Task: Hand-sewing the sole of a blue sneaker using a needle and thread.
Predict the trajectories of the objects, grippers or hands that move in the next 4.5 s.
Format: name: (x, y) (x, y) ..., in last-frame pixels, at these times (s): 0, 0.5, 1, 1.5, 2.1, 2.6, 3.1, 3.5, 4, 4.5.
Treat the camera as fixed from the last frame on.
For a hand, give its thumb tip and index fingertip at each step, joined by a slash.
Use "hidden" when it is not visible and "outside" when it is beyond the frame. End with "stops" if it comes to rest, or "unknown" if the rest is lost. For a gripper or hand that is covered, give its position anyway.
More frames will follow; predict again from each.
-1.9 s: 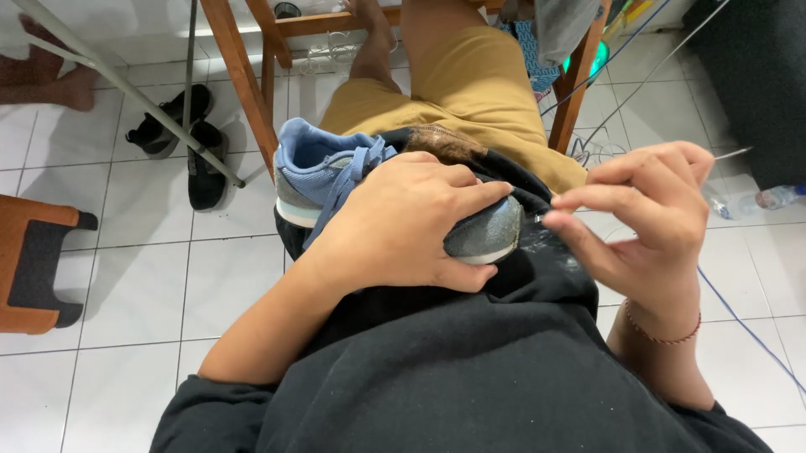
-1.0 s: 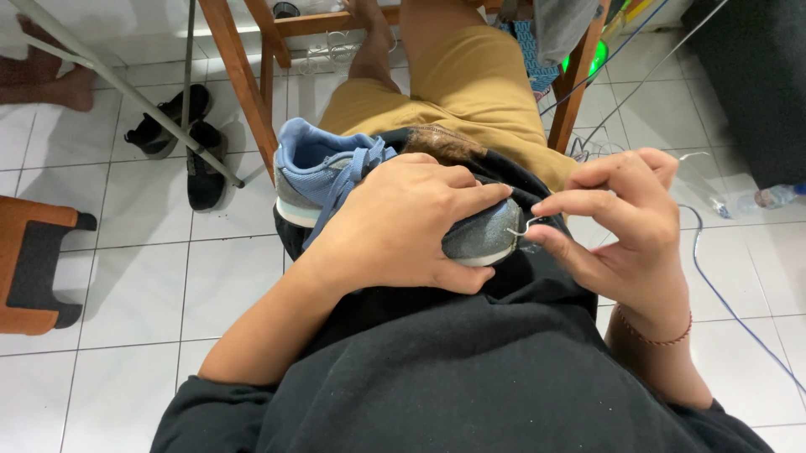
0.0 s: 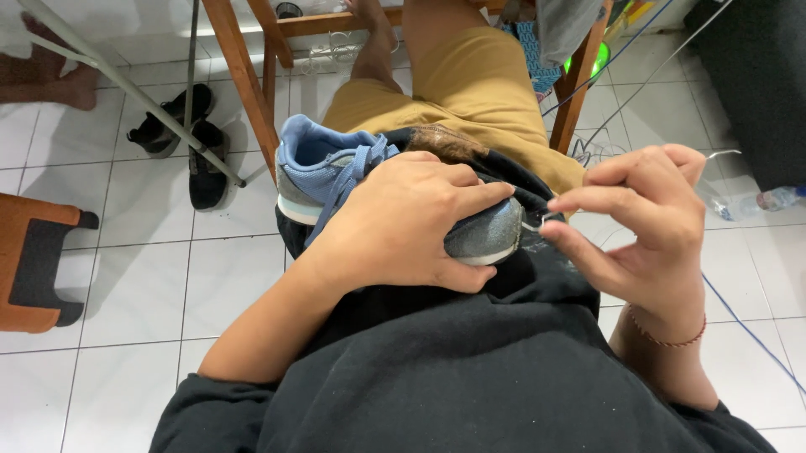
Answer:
right hand: (540, 225)/(557, 208) (540, 218)/(555, 208) (532, 225)/(552, 218) (530, 234)/(551, 226) (527, 236)/(548, 230) (534, 235)/(550, 224) (534, 240)/(551, 225) (533, 240)/(551, 225) (533, 239)/(550, 230) (528, 244)/(545, 232)

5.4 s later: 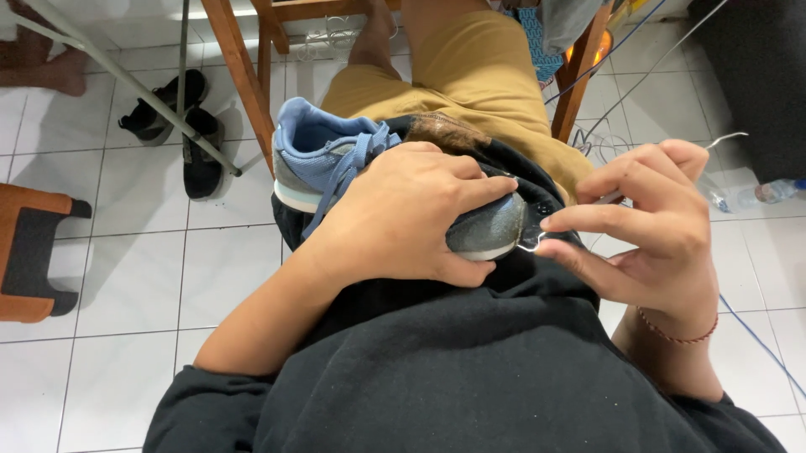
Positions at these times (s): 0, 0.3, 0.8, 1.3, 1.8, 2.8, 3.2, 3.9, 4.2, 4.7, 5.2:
thin metal hooked pick tool: (633, 186) (638, 185) (628, 185) (634, 188) (635, 187) (636, 188) (635, 189) (653, 170) (634, 191) stops
left hand: (489, 265)/(512, 187) (488, 267)/(512, 186) (488, 270)/(508, 192) (486, 267)/(511, 186) (486, 268)/(509, 186) (484, 266)/(509, 188) (484, 267)/(510, 188) (481, 277)/(509, 205) stops
right hand: (537, 244)/(551, 227) (536, 238)/(552, 221) (531, 244)/(546, 230) (531, 244)/(547, 226) (531, 238)/(546, 221) (534, 240)/(549, 225) (533, 243)/(549, 228) (533, 205)/(556, 196) (532, 251)/(549, 229) (526, 246)/(545, 230) (527, 247)/(543, 236)

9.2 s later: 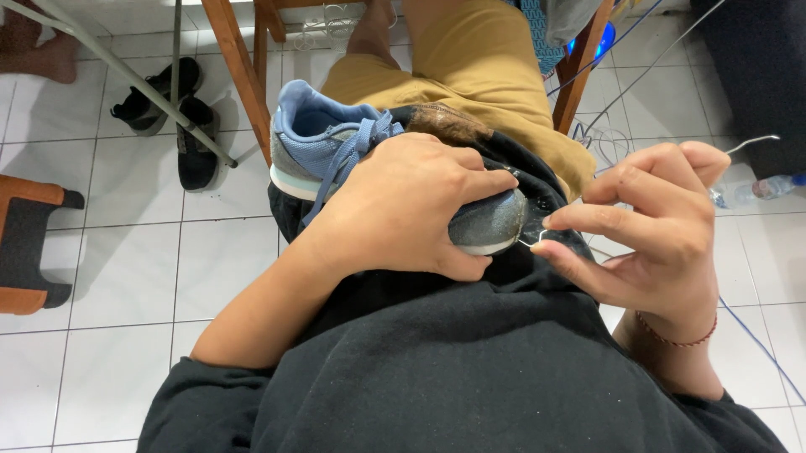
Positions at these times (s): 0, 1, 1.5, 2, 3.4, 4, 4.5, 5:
thin metal hooked pick tool: (647, 186) (643, 184) (643, 186) (627, 189) (649, 188) (645, 189) (653, 184) (643, 187)
right hand: (533, 241)/(553, 227) (532, 238)/(553, 221) (531, 238)/(551, 222) (524, 253)/(543, 240) (531, 237)/(553, 225) (523, 238)/(551, 229) (525, 226)/(552, 218) (526, 238)/(551, 230)

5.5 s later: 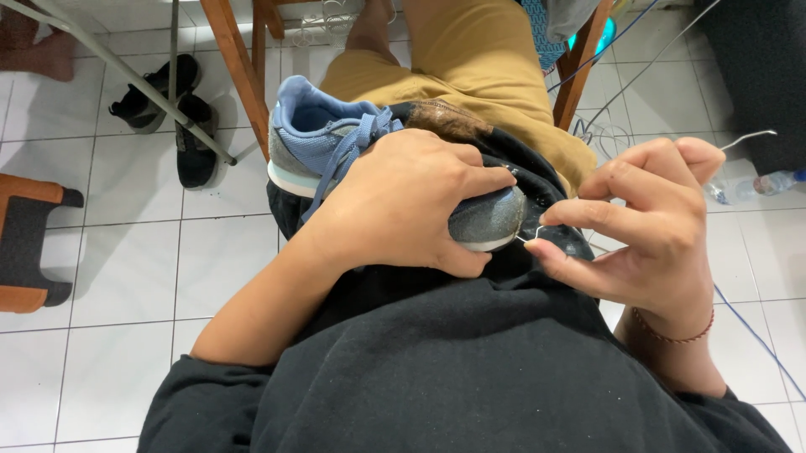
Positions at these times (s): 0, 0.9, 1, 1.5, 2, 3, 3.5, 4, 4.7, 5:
blue and grey sneaker: (384, 175) (384, 177) (383, 176) (384, 175) (365, 182) (291, 330) (300, 353) (309, 341) stops
thin metal hooked pick tool: (644, 182) (607, 193) (604, 194) (616, 180) (617, 215) (591, 191) (552, 229) (585, 225) stops
left hand: (481, 262)/(498, 197) (484, 256)/(510, 172) (487, 255)/(512, 172) (486, 254)/(510, 166) (432, 260)/(462, 134) (450, 395)/(435, 219) (461, 420)/(445, 255) (462, 406)/(440, 255) (457, 400)/(444, 240) (458, 401)/(446, 236)
right hand: (525, 233)/(551, 226) (527, 228)/(543, 193) (522, 237)/(541, 194) (556, 181)/(567, 209) (534, 270)/(544, 252) (549, 239)/(528, 220) (533, 323)/(486, 297) (492, 331)/(483, 296) (491, 329)/(484, 292) (485, 328)/(481, 297)

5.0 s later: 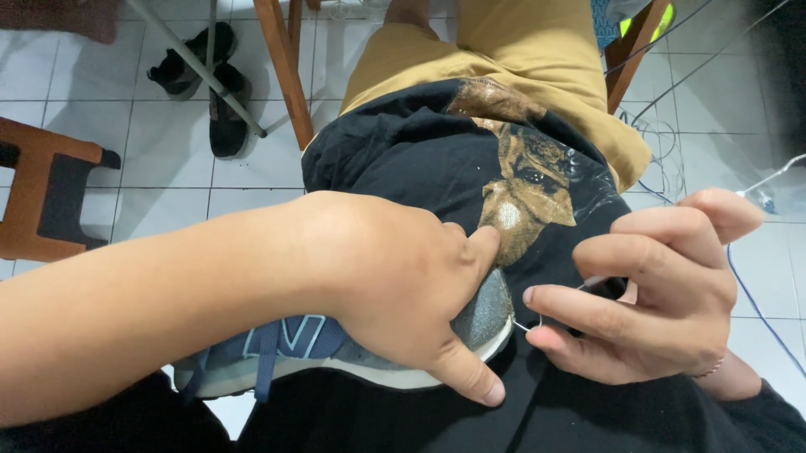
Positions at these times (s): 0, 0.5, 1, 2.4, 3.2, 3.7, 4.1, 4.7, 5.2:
thin metal hooked pick tool: (671, 234) (670, 238) (670, 233) (672, 231) (669, 234) (664, 233) (658, 231) (656, 231) (633, 243)
right hand: (538, 330)/(532, 296) (535, 330)/(528, 291) (540, 333)/(535, 292) (543, 331)/(534, 291) (543, 330)/(531, 294) (541, 330)/(526, 293) (539, 325)/(529, 285) (545, 332)/(531, 292) (548, 358)/(529, 313)

